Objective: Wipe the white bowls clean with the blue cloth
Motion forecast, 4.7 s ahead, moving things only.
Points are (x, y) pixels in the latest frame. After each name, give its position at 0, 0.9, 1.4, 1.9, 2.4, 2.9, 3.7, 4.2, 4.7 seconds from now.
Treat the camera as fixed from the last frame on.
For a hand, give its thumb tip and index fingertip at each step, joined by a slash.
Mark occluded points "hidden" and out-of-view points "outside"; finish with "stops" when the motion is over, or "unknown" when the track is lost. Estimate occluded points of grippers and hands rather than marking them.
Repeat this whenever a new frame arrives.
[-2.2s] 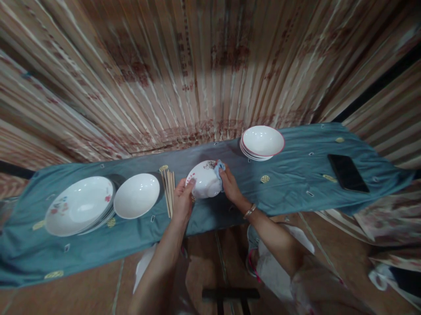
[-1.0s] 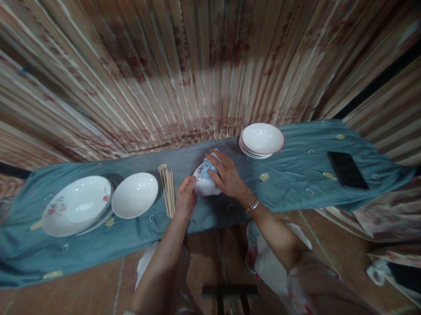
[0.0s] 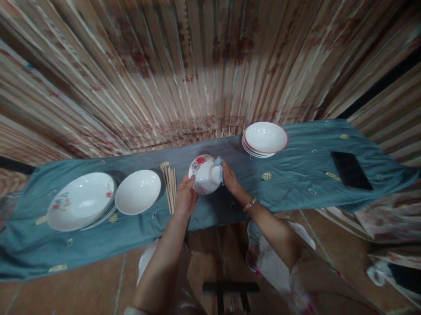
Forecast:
white bowl with red flowers: (205, 174) (196, 173) (195, 171) (204, 169) (205, 172) (192, 172) (186, 172) (192, 169) hidden
blue cloth: (220, 168) (205, 184) (197, 185) (199, 177) (218, 160) (216, 171) (193, 186) (191, 176) (197, 173)
left hand: (197, 174)/(195, 171) (186, 174)/(190, 168) (188, 174)/(189, 171) (194, 173)/(196, 173) (196, 174)/(197, 173) (177, 173)/(186, 166) (171, 174)/(182, 165) (178, 178)/(183, 172) unknown
right hand: (223, 162)/(214, 157) (205, 190)/(208, 171) (202, 192)/(191, 181) (198, 182)/(195, 163) (218, 155)/(210, 155) (216, 168)/(210, 161) (197, 195)/(189, 177) (191, 196)/(178, 183) (197, 185)/(188, 169)

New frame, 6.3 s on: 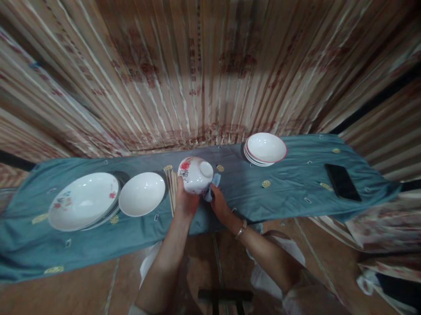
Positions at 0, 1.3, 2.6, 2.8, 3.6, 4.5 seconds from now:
white bowl with red flowers: (195, 175) (199, 178) (197, 176) (197, 175) (200, 177) (204, 174)
blue cloth: hidden (211, 177) (206, 182) (206, 184) (214, 178) (205, 186)
left hand: (180, 173)/(191, 165) (187, 173)/(198, 170) (184, 173)/(192, 169) (184, 173)/(191, 170) (189, 174)/(195, 171) (194, 176)/(201, 175)

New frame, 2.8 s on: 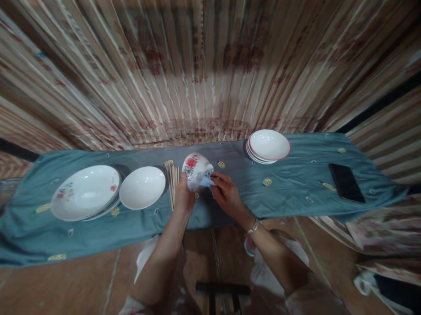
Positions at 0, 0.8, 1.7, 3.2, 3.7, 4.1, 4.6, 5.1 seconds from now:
white bowl with red flowers: (197, 171) (200, 173) (204, 170) (197, 168) (203, 167) (205, 173) (208, 180) (216, 179)
blue cloth: (207, 179) (214, 174) (205, 182) (204, 187) (201, 182) (195, 180) (209, 168) (226, 161)
left hand: (185, 168)/(192, 166) (189, 169)/(195, 167) (194, 171)/(201, 170) (186, 169)/(194, 169) (192, 172)/(199, 177) unknown
right hand: (213, 186)/(205, 179) (217, 183)/(211, 172) (214, 184)/(205, 174) (207, 191)/(202, 183) (208, 188)/(201, 179) (202, 186)/(195, 174) (213, 172)/(208, 159) (226, 158)/(228, 169)

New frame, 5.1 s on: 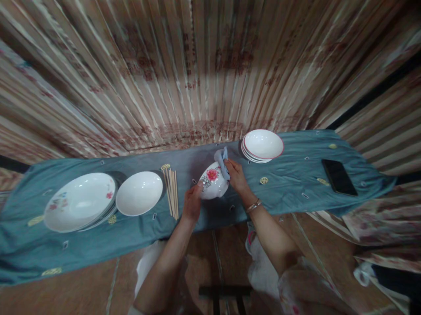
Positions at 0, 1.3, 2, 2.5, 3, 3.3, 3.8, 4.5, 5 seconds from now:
white bowl with red flowers: (213, 181) (207, 171) (205, 178) (194, 173) (190, 173) (190, 174) (197, 178) (197, 177) (201, 176)
blue cloth: (222, 163) (226, 179) (228, 172) (209, 192) (206, 193) (210, 189) (214, 173) (210, 177) (211, 173)
left hand: (203, 181)/(208, 183) (197, 175)/(203, 174) (192, 175)/(192, 176) (184, 171)/(188, 169) (178, 170)/(184, 168) (178, 170)/(183, 168) (190, 174)/(191, 174) (189, 173)/(189, 174) (194, 173)/(194, 174)
right hand: (222, 159)/(225, 170) (217, 169)/(217, 170) (221, 166)/(219, 167) (207, 183)/(205, 188) (203, 186)/(206, 196) (207, 182)/(211, 192) (217, 174)/(215, 167) (213, 186)/(208, 180) (216, 181)/(209, 173)

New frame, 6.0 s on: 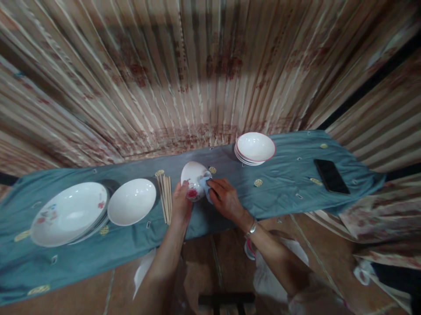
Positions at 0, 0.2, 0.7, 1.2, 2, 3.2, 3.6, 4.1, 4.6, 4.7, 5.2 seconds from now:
white bowl with red flowers: (195, 180) (196, 180) (210, 179) (212, 180) (222, 171) (255, 143) stops
blue cloth: (206, 185) (208, 180) (224, 182) (232, 190) (242, 187) hidden hidden hidden (274, 160) (273, 160) (195, 191)
left hand: (189, 179)/(189, 179) (195, 179)/(194, 178) (212, 190)/(211, 189) (216, 197)/(223, 191) (221, 189)/(200, 170) (243, 148)/(239, 141) (244, 149)/(238, 143) (243, 149)/(236, 140) (242, 155)/(231, 145) (238, 164)/(228, 151) (175, 194)/(159, 177)
right hand: (210, 189)/(204, 183) (212, 186)/(206, 177) (227, 178)/(220, 177) (224, 176)/(224, 173) (240, 173)/(234, 173) (270, 151)/(272, 142) (269, 153)/(270, 146) (268, 153)/(272, 145) (276, 149)/(285, 143) (276, 149)/(281, 143) (192, 181)/(189, 183)

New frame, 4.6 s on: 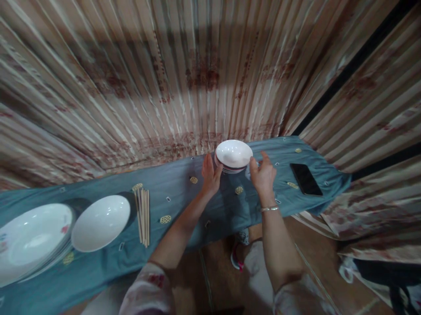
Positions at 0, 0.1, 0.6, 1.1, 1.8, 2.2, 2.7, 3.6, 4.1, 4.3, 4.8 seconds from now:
blue cloth: (251, 169) (250, 169) (174, 205) (138, 234) (152, 223) (188, 212) (189, 207) (190, 199) (192, 198) (188, 204) (174, 197)
white bowl: (101, 223) (101, 223) (101, 223) (104, 224) (123, 207) (162, 196) (177, 199) (188, 205) (190, 204) stops
left hand: (221, 165)/(211, 155) (216, 175)/(207, 162) (149, 212)/(132, 195) (101, 227)/(84, 217) (103, 227)/(81, 215) (143, 209)/(145, 200) (163, 210)/(160, 204) (175, 211)/(173, 203) (176, 211)/(174, 201) (176, 211)/(174, 198) (176, 211)/(174, 197)
right hand: (252, 158)/(260, 152) (250, 158)/(256, 152) (170, 195)/(167, 198) (126, 222)/(128, 216) (146, 208)/(146, 210) (179, 199)/(179, 197) unknown

